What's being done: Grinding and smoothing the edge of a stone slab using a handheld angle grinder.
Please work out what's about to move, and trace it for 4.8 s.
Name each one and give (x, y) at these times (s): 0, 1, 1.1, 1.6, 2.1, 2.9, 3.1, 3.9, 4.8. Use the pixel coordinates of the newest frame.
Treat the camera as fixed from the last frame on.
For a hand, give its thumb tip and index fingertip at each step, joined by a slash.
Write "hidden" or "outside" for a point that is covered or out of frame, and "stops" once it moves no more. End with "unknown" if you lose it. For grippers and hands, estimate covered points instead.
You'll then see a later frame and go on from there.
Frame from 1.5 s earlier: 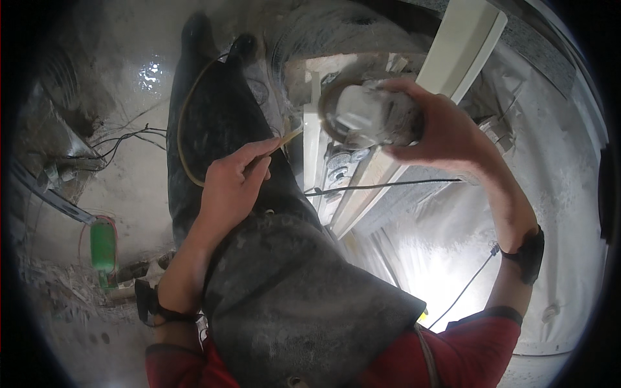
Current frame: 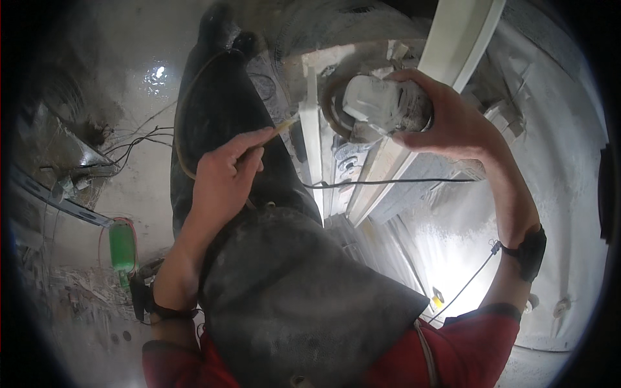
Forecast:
angle grinder: (380, 107) (368, 108) (351, 117) (353, 126) (366, 124) (364, 106) (355, 111) (356, 110) (406, 143)
thin yellow water hose: (278, 130) (281, 142) (281, 139) (284, 140) (283, 137) (283, 135) (285, 137) (280, 138) (264, 115)
left hand: (258, 157)/(267, 136) (260, 163)/(268, 143) (260, 162)/(269, 142) (263, 162)/(271, 141) (262, 161)/(271, 139) (260, 156)/(267, 137) (262, 160)/(270, 140) (258, 161)/(265, 141) (249, 134)/(256, 110)
right hand: (399, 137)/(389, 85) (387, 141)/(376, 84) (379, 149)/(364, 91) (375, 163)/(360, 102) (382, 160)/(370, 104) (383, 138)/(370, 83) (383, 139)/(364, 88) (387, 142)/(367, 82) (404, 176)/(420, 131)

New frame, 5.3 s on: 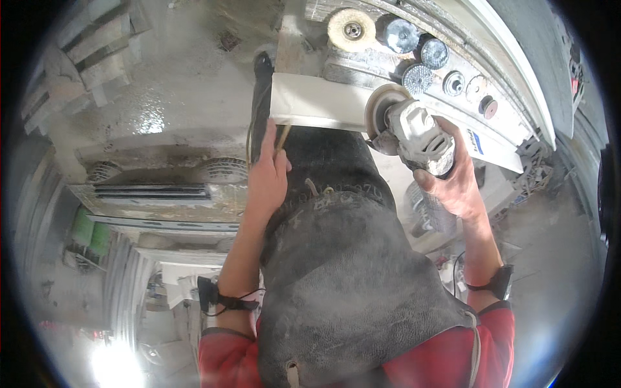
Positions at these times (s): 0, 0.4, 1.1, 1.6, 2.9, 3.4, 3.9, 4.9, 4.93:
angle grinder: (417, 134) (359, 175) (257, 168) (261, 141) (269, 143) (275, 144) (273, 144) (290, 184) (290, 181)
thin yellow water hose: (282, 138) (239, 141) (206, 168) hidden hidden hidden hidden hidden hidden
left hand: (281, 153)/(273, 125) (236, 156)/(228, 124) (248, 203)/(266, 181) (244, 175)/(270, 157) (264, 179)/(281, 160) (272, 177)/(285, 154) (271, 177)/(285, 154) (295, 220)/(303, 204) (295, 215)/(304, 200)
right hand: (419, 174)/(431, 122) (343, 209)/(379, 163) (238, 188)/(265, 175) (240, 161)/(260, 148) (250, 163)/(279, 153) unknown

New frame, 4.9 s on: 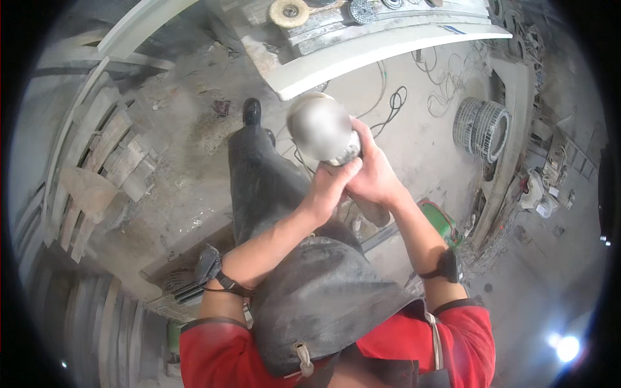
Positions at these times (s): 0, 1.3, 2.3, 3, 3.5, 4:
angle grinder: (328, 138) (339, 98) (353, 142) (430, 153) (479, 160) (458, 202)
thin yellow water hose: hidden (372, 159) (280, 196) (315, 133) hidden hidden
left hand: (353, 165)/(355, 155) (366, 116)/(370, 115) (268, 158)/(262, 142) (337, 103)/(321, 79) (436, 156)/(424, 139) (432, 172)/(412, 163)
right hand: (332, 164)/(347, 116) (361, 130)/(350, 81) (353, 173)/(372, 129) (420, 172)/(438, 153) (472, 161)/(476, 164) (466, 192)/(452, 202)

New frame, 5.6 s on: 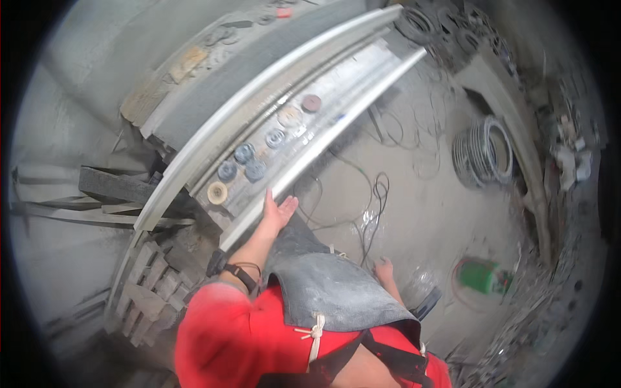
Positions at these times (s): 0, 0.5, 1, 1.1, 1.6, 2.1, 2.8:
long white stone slab with blue logo: (328, 138) (325, 139) (344, 118) (344, 106) (303, 78) (295, 73) (258, 89)
left hand: (268, 187)/(283, 197) (268, 202)/(283, 203) (274, 199)/(273, 201) (263, 195)/(264, 201) (225, 147)/(228, 150) (226, 139)/(229, 140) (277, 156)/(281, 152)
right hand: (374, 258)/(381, 254) (376, 106)/(378, 113) (379, 91)/(379, 96) (380, 81)/(379, 85) (340, 47)/(341, 53) (343, 47)/(338, 51) (331, 86)/(332, 93)

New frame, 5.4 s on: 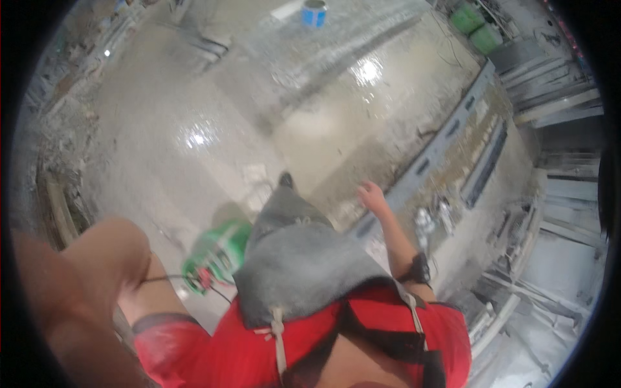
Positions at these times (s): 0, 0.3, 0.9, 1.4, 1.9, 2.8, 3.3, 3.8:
long white stone slab with red writing: (288, 9) (288, 9) (288, 9) (288, 9) (288, 9) (288, 9) (321, 7) (322, 8)
right hand: (360, 192)/(362, 186) (360, 205)/(358, 209) (313, 36)/(319, 39) (267, 54)/(274, 60) (272, 13)/(275, 20) outside/(273, 3) (294, 18)/(291, 20) (300, 15)/(299, 18)

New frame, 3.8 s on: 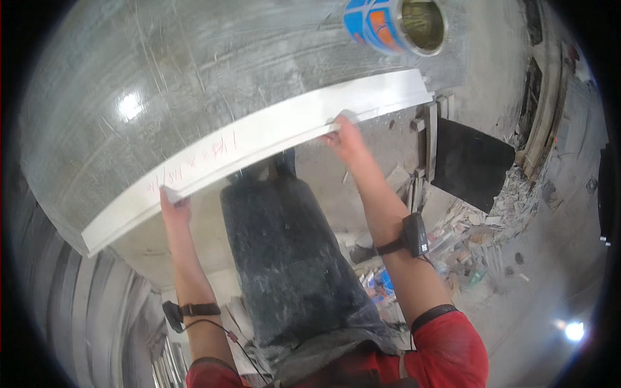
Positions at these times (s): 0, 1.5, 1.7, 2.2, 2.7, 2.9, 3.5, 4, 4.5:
long white stone slab with red writing: (254, 139) (544, 153) (552, 114) hidden hidden hidden hidden hidden hidden
left hand: (161, 188)/(168, 180) (534, 83)/(523, 75) (546, 46)/(536, 44) unknown
right hand: (336, 116)/(329, 115) (550, 193)/(548, 185) (556, 161)/(552, 153) (556, 58)/(546, 44) unknown

